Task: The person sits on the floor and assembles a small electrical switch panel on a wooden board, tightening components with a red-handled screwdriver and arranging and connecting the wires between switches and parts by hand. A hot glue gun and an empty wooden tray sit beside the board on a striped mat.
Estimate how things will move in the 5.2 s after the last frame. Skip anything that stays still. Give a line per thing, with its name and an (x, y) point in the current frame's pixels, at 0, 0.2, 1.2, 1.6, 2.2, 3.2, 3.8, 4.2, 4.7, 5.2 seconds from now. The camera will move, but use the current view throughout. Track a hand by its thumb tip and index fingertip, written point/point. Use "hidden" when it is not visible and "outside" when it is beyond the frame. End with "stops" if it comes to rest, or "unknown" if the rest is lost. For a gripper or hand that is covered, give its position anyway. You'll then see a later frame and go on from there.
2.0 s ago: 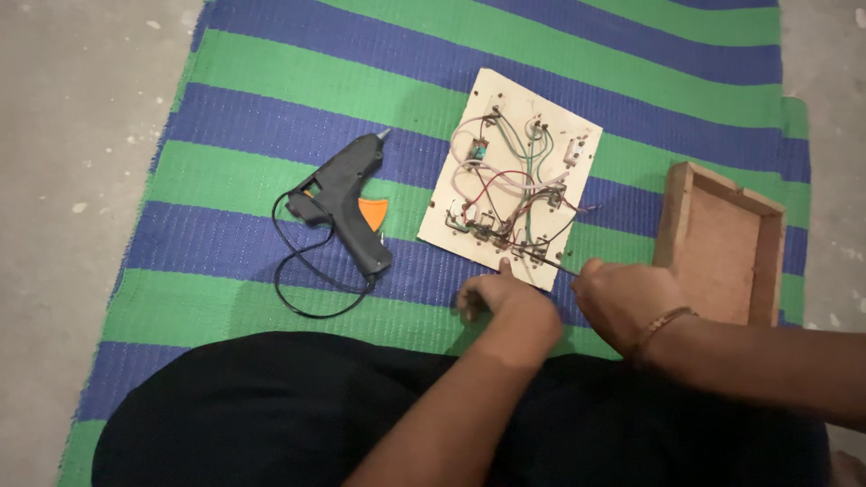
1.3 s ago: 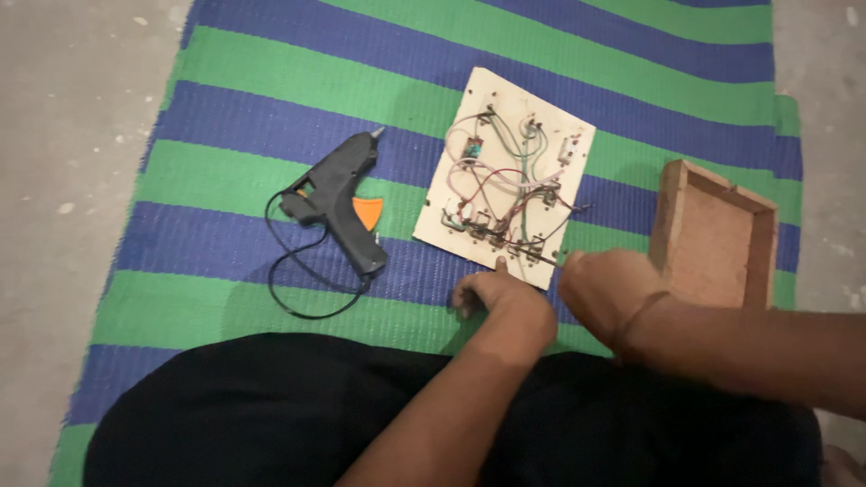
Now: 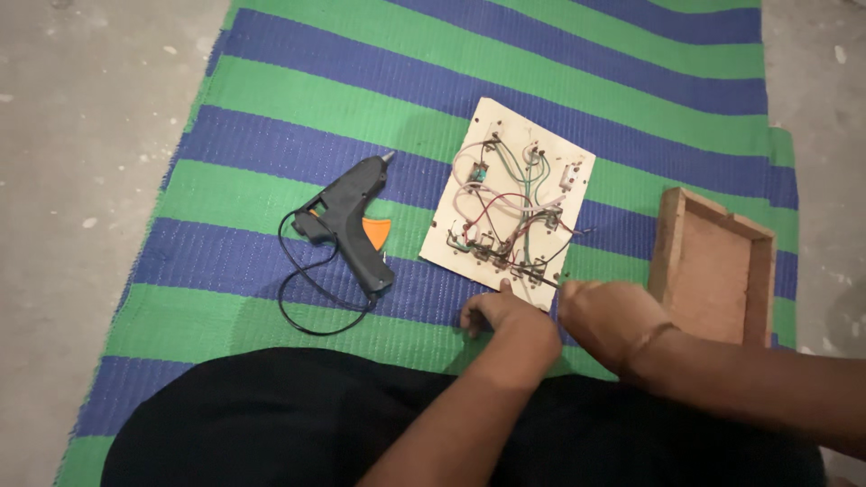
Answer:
red-handled screwdriver: (552, 284) (553, 274) (549, 279) (554, 273) (545, 275) (574, 272) (598, 292) (596, 280) (578, 282) (573, 276)
left hand: (533, 345)/(500, 282) (520, 347)/(501, 281) (528, 345)/(501, 281) (513, 345)/(499, 281) (514, 343)/(497, 281) (506, 277)/(502, 270) (548, 299)/(579, 263) (482, 242)/(492, 223) (480, 270)/(480, 268) (482, 283)/(479, 280)
right hand: (586, 317)/(588, 299) (560, 283)/(604, 304) (582, 309)/(584, 298) (580, 284)/(584, 278) (575, 289)/(570, 288) (586, 272)/(604, 273) (626, 311)/(625, 295) (621, 288)/(629, 273) (606, 294)/(619, 282) (608, 293)/(616, 276)

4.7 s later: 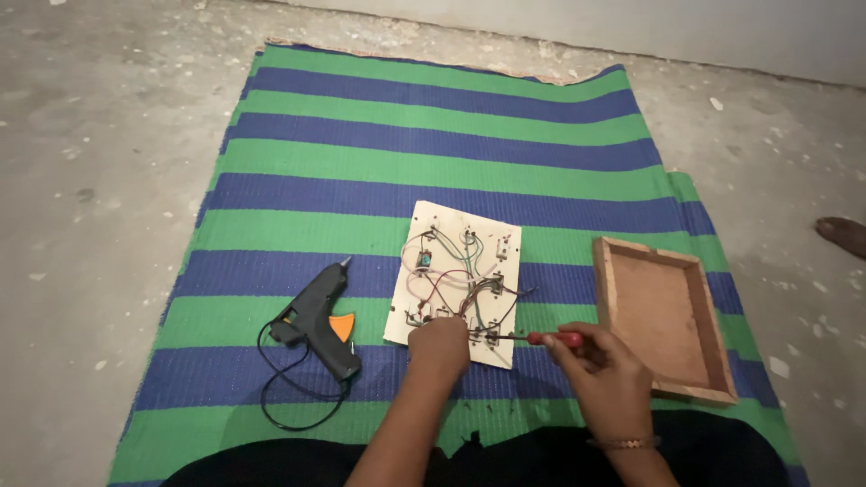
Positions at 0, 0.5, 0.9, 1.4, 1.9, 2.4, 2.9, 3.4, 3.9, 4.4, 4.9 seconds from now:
red-handled screwdriver: (528, 338) (521, 333) (521, 333) (515, 341) (513, 346) (505, 317) (505, 318) (512, 315) (518, 301) (517, 309) (511, 317)
left hand: (453, 346)/(455, 343) (458, 358)/(457, 356) (460, 361)/(459, 359) (462, 360)/(460, 359) (465, 362)/(464, 359) (476, 332)/(495, 310) (496, 335)/(507, 319) (508, 330)/(510, 309) (507, 321)/(510, 306) (511, 326)/(516, 307) (514, 334)/(516, 304)
right hand: (553, 344)/(563, 332) (553, 343)/(558, 326) (553, 345)/(557, 328) (543, 359)/(538, 337) (538, 364)/(532, 344) (520, 313)/(511, 291) (523, 320)/(513, 295) (516, 315)/(510, 302) (513, 298)/(518, 288) (518, 315)/(515, 287) (530, 317)/(519, 297)

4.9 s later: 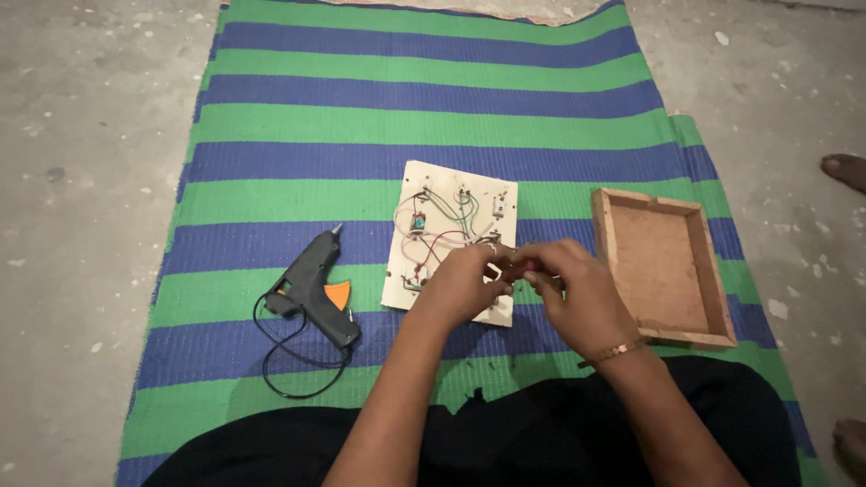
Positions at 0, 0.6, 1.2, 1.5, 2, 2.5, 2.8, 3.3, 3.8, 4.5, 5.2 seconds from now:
red-handled screwdriver: (509, 275) (509, 277) (513, 281) (523, 278) (552, 234) (545, 246) stops
left hand: (512, 292)/(514, 262) (505, 288)/(514, 268) (473, 289)/(475, 276) (461, 298)/(462, 293) (457, 307)/(457, 306) (453, 307)/(452, 308) (453, 303)/(451, 305) (457, 311)/(451, 307) (455, 306)/(450, 307) (451, 306)/(449, 308) (459, 306)/(447, 309)
right hand: (528, 275)/(516, 255) (523, 273)/(525, 250) (539, 273)/(535, 256) (560, 271)/(558, 253) (608, 250)/(611, 242) (595, 250)/(599, 243) (599, 250)/(603, 243) stops

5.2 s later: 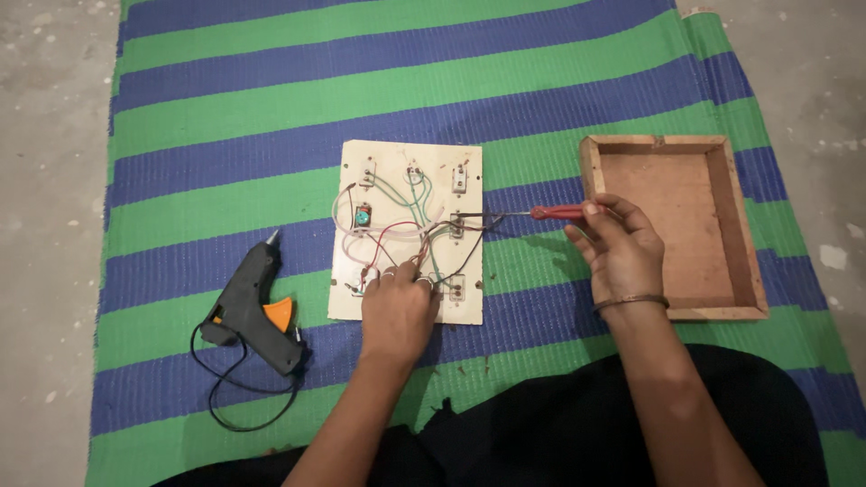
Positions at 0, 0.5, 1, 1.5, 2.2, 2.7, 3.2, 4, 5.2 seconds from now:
red-handled screwdriver: (528, 212) (526, 214) (528, 210) (539, 201) (550, 194) (565, 187) (549, 196) (509, 234) (487, 233)
left hand: (435, 294)/(422, 298) (439, 298)/(425, 296) (426, 297)/(423, 303) (427, 296)/(428, 300) (429, 299)/(428, 298) (461, 297)/(453, 291) (410, 263)/(402, 250) (365, 237)/(355, 227) (395, 233)/(389, 218)
right hand: (591, 207)/(598, 197) (594, 206)/(600, 196) (606, 203)/(612, 193) (619, 201)/(623, 191) (630, 202)/(634, 194) (638, 202)/(641, 195) (596, 231)/(593, 223) (501, 293)/(504, 287) (489, 196)/(486, 191)

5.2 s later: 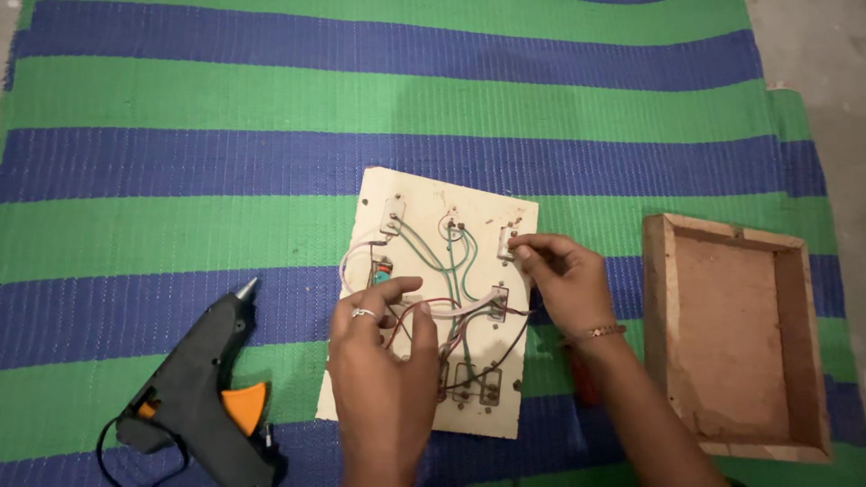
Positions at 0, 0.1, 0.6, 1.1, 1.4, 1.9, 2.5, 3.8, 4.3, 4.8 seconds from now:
left hand: (421, 307)/(412, 282) (427, 309)/(416, 281) (431, 315)/(423, 283) (439, 315)/(428, 282) (441, 316)/(430, 285) (443, 318)/(433, 284) (449, 320)/(436, 286) (458, 318)/(441, 291) (331, 308)/(315, 286) (363, 375)/(336, 365)
right hand: (520, 253)/(514, 244) (519, 253)/(511, 246) (521, 250)/(517, 240) (522, 252)/(519, 233) (526, 253)/(523, 241) (515, 256)/(522, 249) (516, 257)/(518, 243) (514, 260)/(519, 245) (553, 228)/(537, 218) (527, 243)/(513, 237)

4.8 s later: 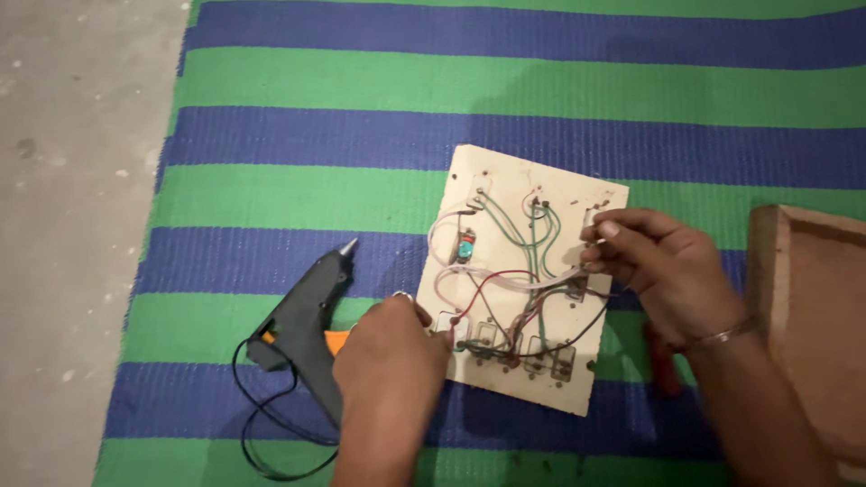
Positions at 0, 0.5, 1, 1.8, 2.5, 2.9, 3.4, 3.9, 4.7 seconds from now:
left hand: (442, 337)/(419, 326) (457, 350)/(426, 338) (423, 325)/(422, 324) (459, 326)/(433, 319) (452, 312)/(438, 308) (452, 304)/(438, 300) (456, 296)/(445, 291) (476, 298)/(448, 287) (466, 282)/(452, 281)
right hand: (614, 228)/(599, 222) (510, 307)/(494, 297) (471, 342)/(463, 327) (472, 330)/(469, 319) (471, 336)/(469, 317) (470, 324)/(478, 311) (490, 315)/(497, 298) (489, 328)/(479, 284) (488, 326)/(483, 272)

